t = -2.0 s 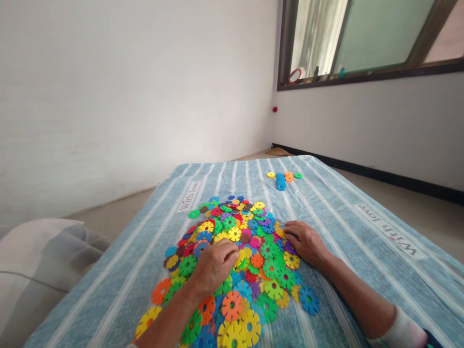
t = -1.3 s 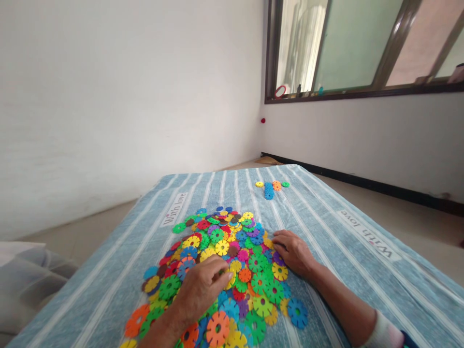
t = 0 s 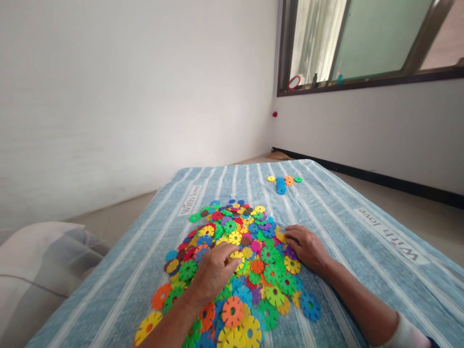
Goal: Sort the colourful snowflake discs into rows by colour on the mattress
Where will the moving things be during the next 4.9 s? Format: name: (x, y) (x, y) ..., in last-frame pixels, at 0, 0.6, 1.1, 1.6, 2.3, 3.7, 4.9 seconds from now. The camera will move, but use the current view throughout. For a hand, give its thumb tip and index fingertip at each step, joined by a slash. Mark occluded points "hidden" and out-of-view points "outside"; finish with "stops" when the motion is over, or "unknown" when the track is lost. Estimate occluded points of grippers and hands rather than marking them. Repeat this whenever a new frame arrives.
yellow snowflake disc: (236, 260) (233, 256) (232, 241) (235, 236) (235, 237) (239, 241) (240, 235)
left hand: (235, 259)/(239, 254) (230, 251)/(235, 245) (228, 239)/(229, 230) (231, 232)/(236, 228) (233, 240)/(235, 233) (242, 245)/(240, 246) (248, 240)/(244, 239)
right hand: (288, 239)/(282, 241) (288, 240)/(282, 242) (288, 240)/(282, 243) (288, 240)/(283, 242) (245, 248)/(246, 244) (243, 252)/(242, 247) (248, 238)/(247, 244)

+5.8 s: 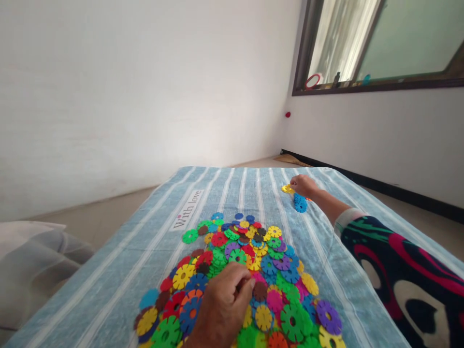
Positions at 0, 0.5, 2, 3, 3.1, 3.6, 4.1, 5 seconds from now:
right hand: (293, 187)/(291, 188) (290, 189)/(288, 186) (278, 283)/(275, 284) outside outside outside outside outside/(247, 333)

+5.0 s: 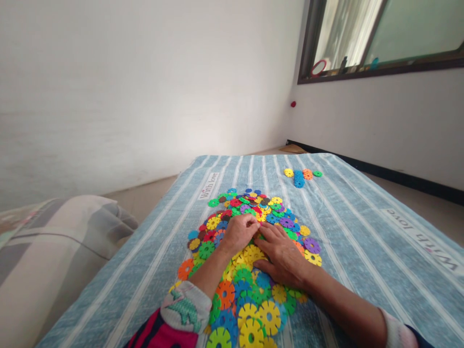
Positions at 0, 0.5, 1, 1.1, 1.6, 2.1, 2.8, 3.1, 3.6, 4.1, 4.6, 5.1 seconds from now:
yellow snowflake disc: hidden (261, 242) (264, 239) (266, 237) (273, 231) hidden hidden hidden (263, 255) (270, 229) (269, 227) (268, 209)
left hand: (258, 224)/(258, 230) (258, 225)/(258, 230) (261, 224)/(259, 231) (261, 221)/(258, 231) (270, 230)/(269, 236) (263, 220)/(262, 224) (264, 221)/(261, 224) (263, 222)/(261, 225) (262, 222)/(262, 227) (266, 228)/(268, 230) (267, 229)/(268, 230) (264, 224)/(267, 220)
right hand: (255, 264)/(254, 248) (261, 248)/(262, 247) (266, 242)/(268, 243) (268, 240)/(269, 241) (271, 233)/(274, 234) (260, 289)/(268, 287) (267, 323)/(272, 313) (270, 323)/(271, 314) (268, 257)/(276, 263) (274, 229)/(277, 232) (273, 230)/(270, 229) (275, 210)/(274, 209)

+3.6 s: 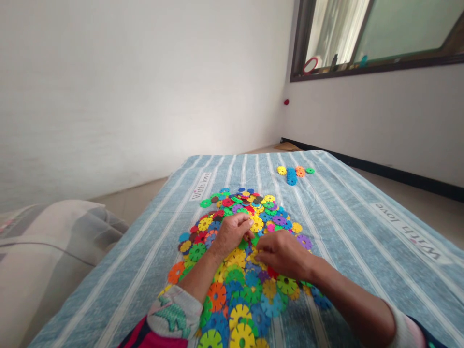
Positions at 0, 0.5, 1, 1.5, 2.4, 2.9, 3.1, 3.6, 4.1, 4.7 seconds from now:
yellow snowflake disc: (254, 255) (261, 229) (260, 227) (260, 210) (280, 171) stops
left hand: (254, 222)/(254, 227) (258, 228)/(260, 230) (259, 228)/(260, 229) (255, 224)/(259, 220) (260, 231)/(260, 236) (260, 232)/(260, 237) (259, 232)/(259, 235) (260, 232)/(261, 234) stops
right hand: (259, 257)/(267, 262) (266, 229)/(269, 231) (264, 229)/(262, 229) (266, 209)/(266, 209) (283, 172)/(280, 169) (286, 167)/(284, 166) (284, 166)/(284, 166) (293, 216)/(292, 220) (308, 254)/(300, 249) (307, 260)/(301, 250)

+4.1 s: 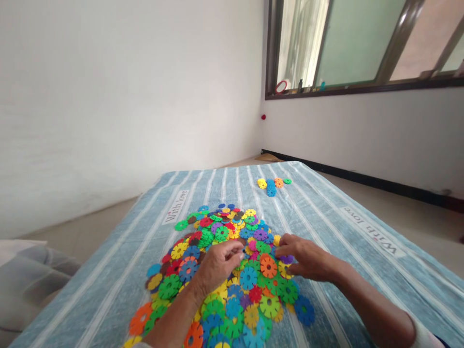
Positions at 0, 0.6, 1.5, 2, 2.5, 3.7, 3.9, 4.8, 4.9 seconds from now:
yellow snowflake disc: (285, 270) (286, 267) (293, 233) (289, 239) (289, 241) (290, 243) (290, 243) (273, 259) (269, 264)
yellow snowflake disc: hidden hidden hidden hidden hidden (222, 288) (224, 292) (248, 264) (254, 267)
left hand: (243, 255)/(244, 255) (243, 254)/(245, 253) (243, 255)/(245, 255) (244, 253)/(244, 255) (244, 255)/(244, 256) (213, 290)/(218, 288) (215, 295)/(221, 295) (245, 261)/(242, 265) (252, 263)/(248, 267)
right hand: (291, 271)/(283, 266) (291, 277)/(284, 267) (293, 231)/(298, 232) (288, 236)/(294, 237) (287, 237)/(292, 238) (288, 240)/(292, 242) (288, 240)/(292, 242) (275, 258)/(278, 258) (271, 264)/(274, 263)

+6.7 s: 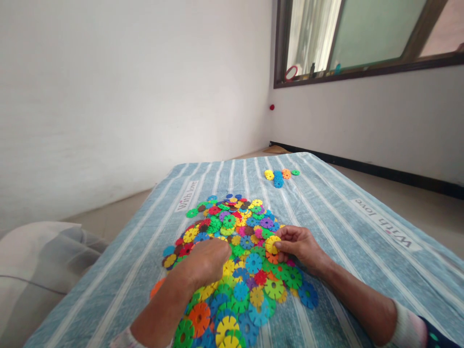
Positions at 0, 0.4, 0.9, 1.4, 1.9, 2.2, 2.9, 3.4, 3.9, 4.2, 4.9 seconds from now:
yellow snowflake disc: (273, 245) (273, 245) (273, 246) (271, 249) (269, 254) (270, 254) (268, 248) (268, 247) (269, 244) (273, 198) (270, 175)
yellow snowflake disc: (273, 245) (273, 245) (273, 246) (271, 249) (269, 254) (270, 254) (268, 248) (268, 247) (269, 244) (273, 198) (270, 175)
yellow snowflake disc: hidden hidden (228, 264) (234, 242) (259, 243) (262, 244) (267, 245) (268, 246) (269, 244) (273, 198) (270, 175)
left hand: (211, 269)/(218, 274) (212, 265)/(219, 271) (214, 265)/(215, 266) (227, 249)/(223, 254) (250, 244)/(254, 251) (253, 243)/(259, 250) (258, 251)/(261, 252) (261, 254)/(260, 255) (262, 254)/(264, 252) (251, 243)/(253, 249) (246, 242)/(250, 251)
right hand: (275, 245)/(275, 244) (275, 244)/(275, 244) (274, 245)/(274, 244) (272, 248)/(274, 247) (270, 256)/(270, 253) (271, 257)/(272, 253) (271, 250)/(273, 248) (271, 249)/(270, 240) (269, 245)/(271, 243) (272, 198)/(272, 197) (271, 177)/(267, 176)

